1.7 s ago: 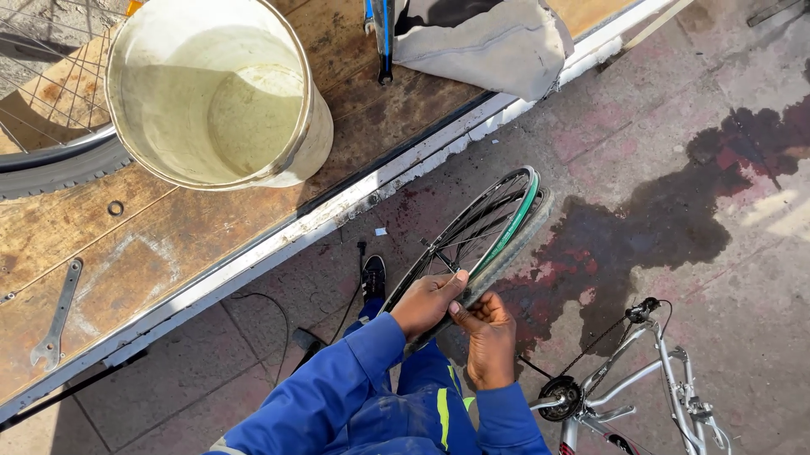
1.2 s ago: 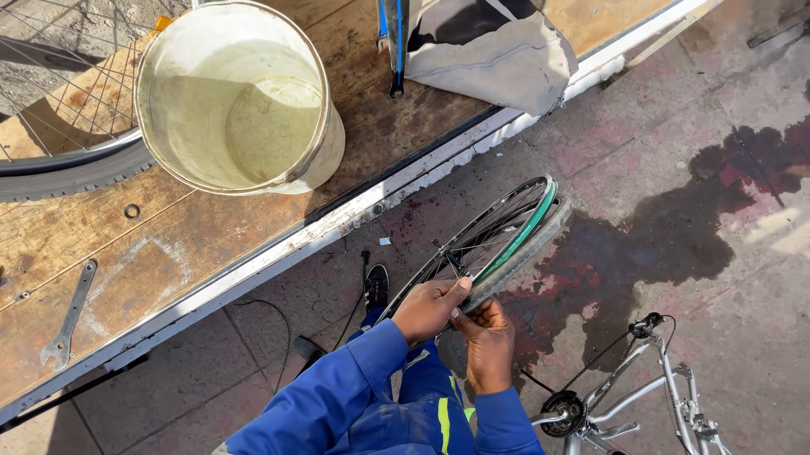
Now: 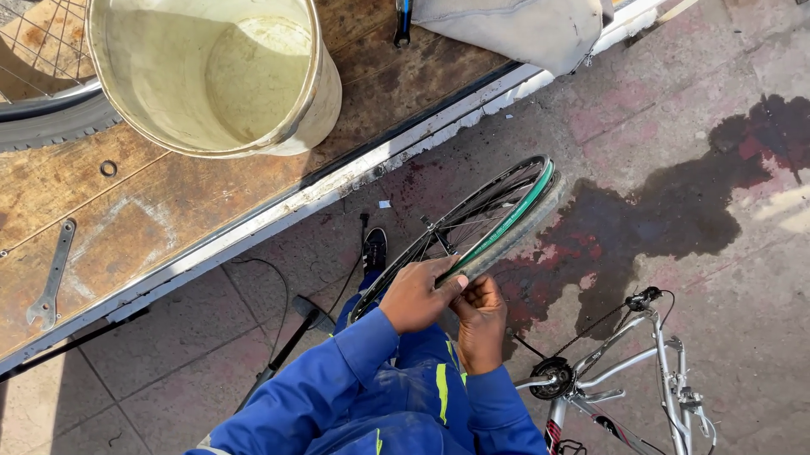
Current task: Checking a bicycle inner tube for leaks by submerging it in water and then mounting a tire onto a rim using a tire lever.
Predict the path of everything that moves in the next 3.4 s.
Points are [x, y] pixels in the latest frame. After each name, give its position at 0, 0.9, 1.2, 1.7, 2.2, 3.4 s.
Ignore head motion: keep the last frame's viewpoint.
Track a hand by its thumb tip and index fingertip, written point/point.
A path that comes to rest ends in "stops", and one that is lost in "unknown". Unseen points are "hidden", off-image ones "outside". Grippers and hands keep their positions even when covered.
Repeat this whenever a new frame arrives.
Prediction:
bicycle wheel with green rim tape and grey tire: [453, 240] [425, 270] [425, 268] [397, 273] [383, 284] [452, 305]
left hand: [461, 276]/[456, 256] [422, 314]/[429, 290] [411, 314]/[421, 292] [396, 316]/[405, 297] [352, 324]/[366, 304] [336, 281]/[335, 262]
right hand: [452, 286]/[460, 287] [535, 252]/[533, 247] [533, 259]/[542, 278] [512, 275]/[536, 262] [516, 309]/[490, 294] [526, 348]/[511, 337]

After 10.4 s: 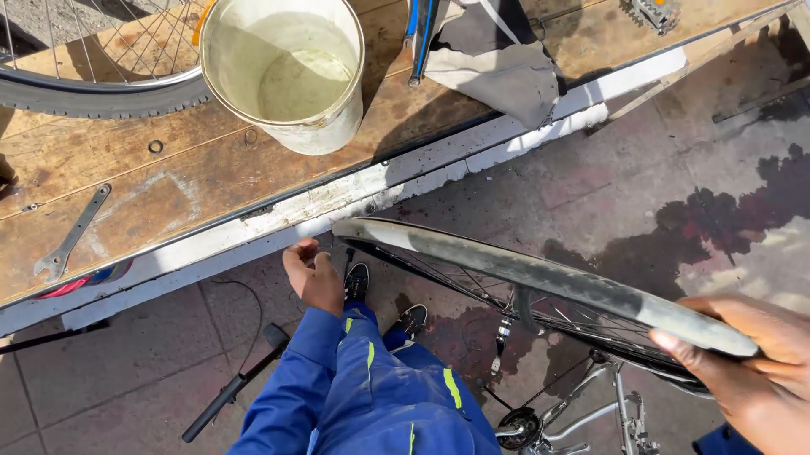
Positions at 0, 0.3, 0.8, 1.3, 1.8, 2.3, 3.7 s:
bicycle wheel with green rim tape and grey tire: [538, 297] [502, 282] [422, 253] [387, 254] [436, 247] [407, 272] [402, 292]
left hand: [318, 255]/[312, 245] [487, 326]/[471, 261] [384, 264]/[375, 250] [263, 255]/[256, 258] [324, 246]/[333, 265] [362, 256]/[370, 268] [412, 281]/[398, 295]
right hand: [656, 337]/[662, 311] [525, 286]/[512, 281] [559, 243]/[602, 205] [518, 245]/[529, 232] [456, 273]/[445, 263] [407, 305]/[419, 285] [415, 290]/[432, 308]

